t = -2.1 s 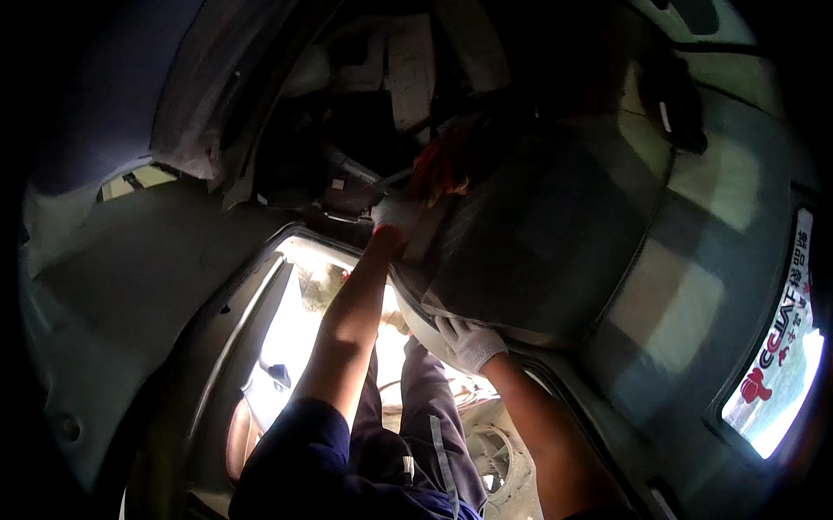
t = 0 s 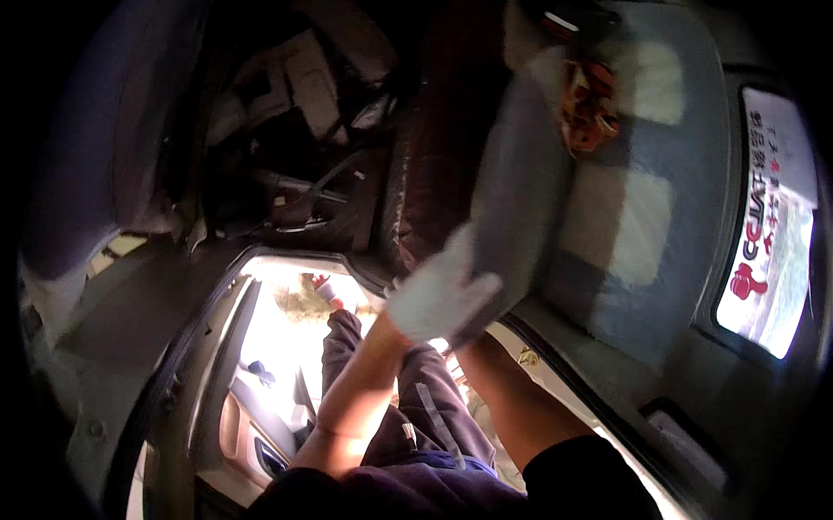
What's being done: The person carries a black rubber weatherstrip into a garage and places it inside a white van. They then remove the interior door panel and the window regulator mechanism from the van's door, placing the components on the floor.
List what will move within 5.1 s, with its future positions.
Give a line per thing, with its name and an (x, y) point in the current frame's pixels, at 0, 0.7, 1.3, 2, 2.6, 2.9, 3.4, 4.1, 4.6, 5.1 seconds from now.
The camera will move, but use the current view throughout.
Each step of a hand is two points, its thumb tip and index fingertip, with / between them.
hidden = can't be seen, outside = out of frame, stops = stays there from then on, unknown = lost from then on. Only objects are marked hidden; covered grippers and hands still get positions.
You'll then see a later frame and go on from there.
dark tinted window glass pane: (518, 195) (563, 198) (516, 214) (595, 189) (603, 232) (600, 235) (598, 225) (616, 201) stops
left hand: (492, 274)/(475, 225) (554, 255)/(560, 175) (481, 244)/(490, 139) (619, 371)/(669, 303) (688, 341)/(693, 332) (696, 339)/(699, 314) (524, 234)/(510, 201) (320, 256)/(325, 254) (326, 247)/(327, 243) (309, 236)/(307, 223)
right hand: (409, 313)/(393, 285) (402, 306)/(393, 283) (465, 286)/(441, 269) (529, 273)/(509, 251) (555, 292)/(538, 273) (519, 277)/(519, 265) (486, 269)/(475, 258) (420, 114)/(420, 130) (426, 111)/(433, 121) (432, 108)/(436, 113)

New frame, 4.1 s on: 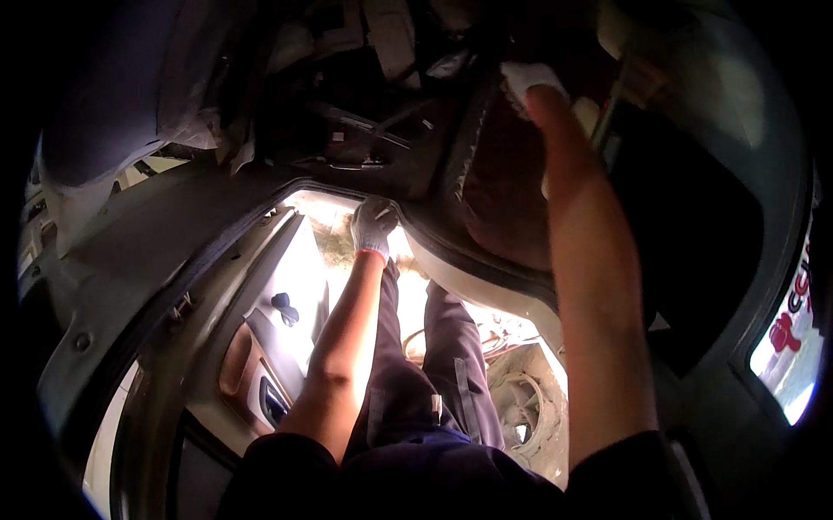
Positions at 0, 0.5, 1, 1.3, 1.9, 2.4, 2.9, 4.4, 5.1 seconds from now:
chrome door handle with rod: (351, 165) (351, 165) (351, 165) (342, 167) (369, 176) (530, 201) (537, 231) stops
metal window regulator with motor: (371, 126) (371, 126) (371, 126) (371, 126) (371, 126) (371, 126) (371, 126) (371, 126) (272, 131)
red wire harness with white connector: hidden hidden hidden hidden hidden hidden hidden (350, 93) (259, 88)
left hand: (372, 199)/(377, 198) (378, 192)/(380, 189) (361, 180)/(361, 166) (381, 175)/(375, 159) (392, 189)/(393, 190) (539, 248)/(534, 239) (401, 167)/(393, 157) (345, 105)/(338, 118) (215, 133)/(226, 169)
right hand: (505, 71)/(502, 87) (511, 69)/(517, 81) (516, 69)/(520, 75) (521, 76)/(527, 81) (515, 69)/(518, 77) (519, 70)/(517, 79) (520, 72)/(520, 77) (516, 78)/(517, 81) (516, 75)/(512, 84)

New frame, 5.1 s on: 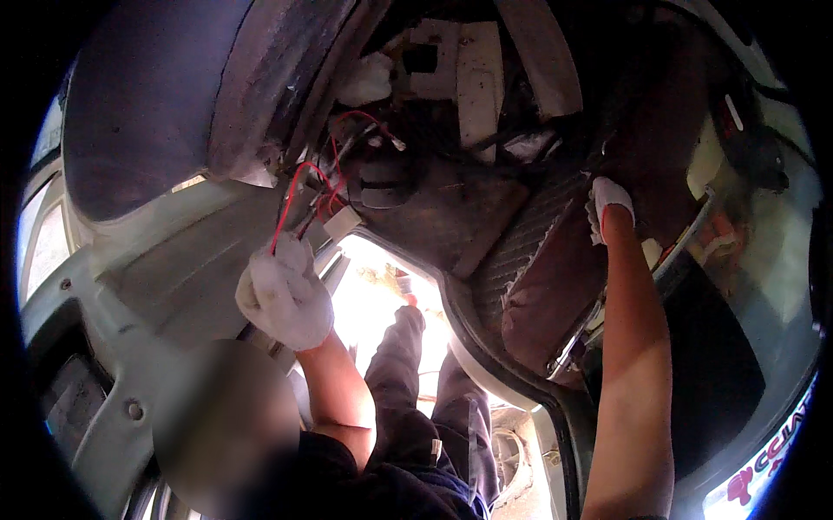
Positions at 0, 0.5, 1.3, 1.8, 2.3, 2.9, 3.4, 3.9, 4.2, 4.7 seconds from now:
metal window regulator with motor: (336, 175) (372, 182) (503, 189) (588, 212) (677, 247) (526, 174) (489, 184) (492, 227) (478, 228) (480, 228)
red wire harness with white connector: (332, 195) (324, 168) outside outside hidden outside outside (503, 32) (472, 89) hidden
white plastic reservoir bottle: (366, 78) (366, 78) (423, 99) (479, 103) (558, 119) (495, 104) (495, 109) (515, 132) (505, 132) (505, 132)
left hand: (279, 249)/(290, 284) (163, 241)/(210, 285) unknown
right hand: (595, 185)/(589, 195) (587, 181)/(583, 191) (581, 180)/(575, 194) (570, 176)/(566, 188) (576, 177)/(566, 191) (582, 172)/(572, 188) (580, 175)/(567, 190) (576, 174)/(570, 191) (580, 173)/(574, 189) (587, 176)/(580, 193)

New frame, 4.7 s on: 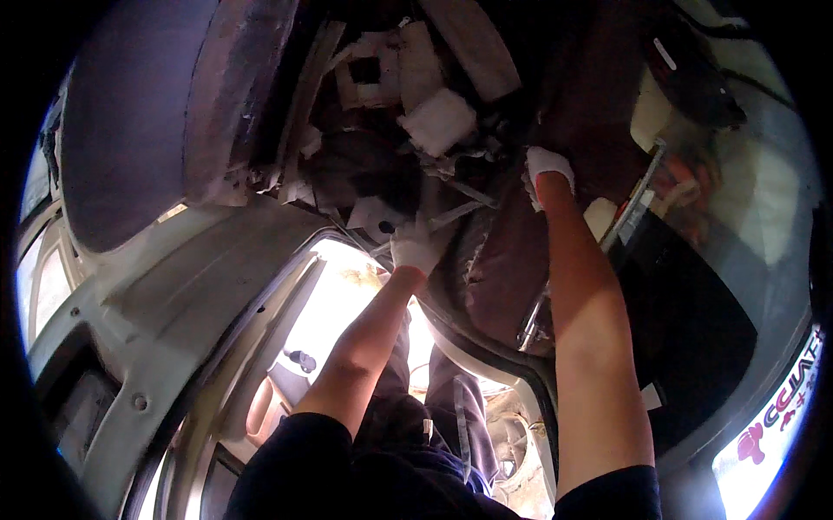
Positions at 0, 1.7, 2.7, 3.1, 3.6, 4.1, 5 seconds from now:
metal window regulator with motor: (436, 214) (392, 151) (391, 299) (396, 318) (391, 310) (393, 290) (406, 291)
white plastic reservoir bottle: (439, 122) (460, 77) (398, 224) (409, 232) (404, 231) (400, 224) (415, 223)
left hand: (448, 231)/(422, 204) (361, 274)/(369, 219) (401, 377)/(378, 327) (398, 402)/(379, 352) (382, 398)/(367, 349) (396, 360)/(384, 320) (407, 356)/(388, 318)
right hand: (531, 149)/(527, 166) (519, 150)/(515, 166) (449, 188)/(465, 194) (439, 238)/(437, 245) (437, 234)/(417, 251) (417, 241)/(422, 241) (420, 248)/(422, 256)

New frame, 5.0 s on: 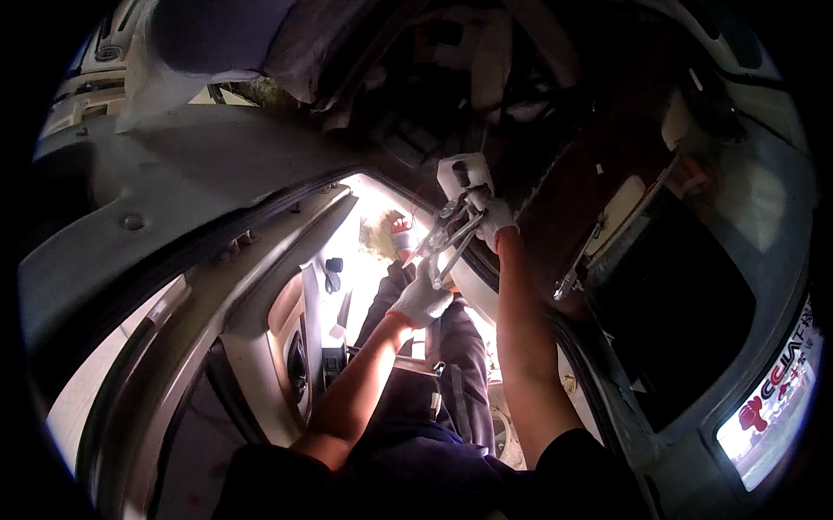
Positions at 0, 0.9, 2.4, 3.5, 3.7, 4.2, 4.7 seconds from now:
chrome door handle with rod: (569, 278) (569, 278) (569, 278) (577, 250) (548, 284) (426, 370) (423, 381)
metal window regulator with motor: (449, 234) (484, 264) (457, 283) (399, 301) (400, 300) (408, 312) (412, 309)
red wire harness with white connector: hidden (455, 222) (396, 300) hidden hidden hidden hidden
white plastic reservoir bottle: (463, 175) (479, 147) stops
left hand: (444, 298)/(426, 259) (456, 349)/(453, 285) (425, 367)/(426, 358) (401, 389)/(400, 374) (399, 390)/(397, 375) (398, 389)/(395, 373) (384, 384)/(384, 376)
right hand: (467, 197)/(466, 207) (438, 275)/(426, 260) (472, 317)/(453, 284) (557, 257)/(579, 254) (555, 276)/(559, 269) (416, 379)/(409, 365) (416, 385)/(409, 383)

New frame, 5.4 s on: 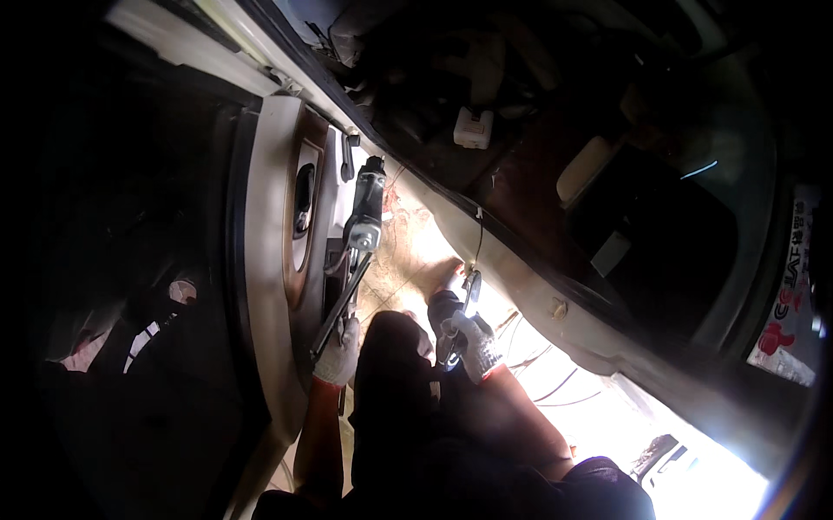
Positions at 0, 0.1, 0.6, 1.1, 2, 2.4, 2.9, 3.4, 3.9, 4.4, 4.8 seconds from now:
chrome door handle with rod: (465, 312) (466, 324) (474, 378) (427, 442) (322, 478) (352, 409) (477, 313) (217, 260) (204, 126) (218, 28) (256, 11)
metal window regulator with motor: (358, 247) (351, 256) (378, 320) (355, 406) (314, 451) (264, 430) (206, 365) (138, 298) (136, 177) (168, 109) (197, 87)
white van rear door with tinted window: (241, 247) (241, 247) (241, 247) (241, 247) (309, 187) (381, 192) (437, 136) (460, 162) (460, 162) (460, 162) hidden
left hand: (351, 323)/(351, 312) (351, 332)/(348, 321) (362, 381)/(358, 372) (350, 455)/(345, 449) (343, 482)/(351, 483) (303, 473)/(301, 463) (234, 418)/(236, 409) (156, 350)/(164, 346) (128, 239)/(132, 230) (149, 149)/(156, 149) (183, 111)/(194, 110)
right hand: (459, 319)/(449, 324) (462, 332)/(451, 336) (450, 394)/(443, 390) (436, 455)/(436, 444) (336, 485)/(340, 472) (335, 424)/(341, 422) (453, 362)/(458, 359) (221, 279)/(230, 269) (148, 142)/(140, 163) (207, 25)/(201, 25) outside

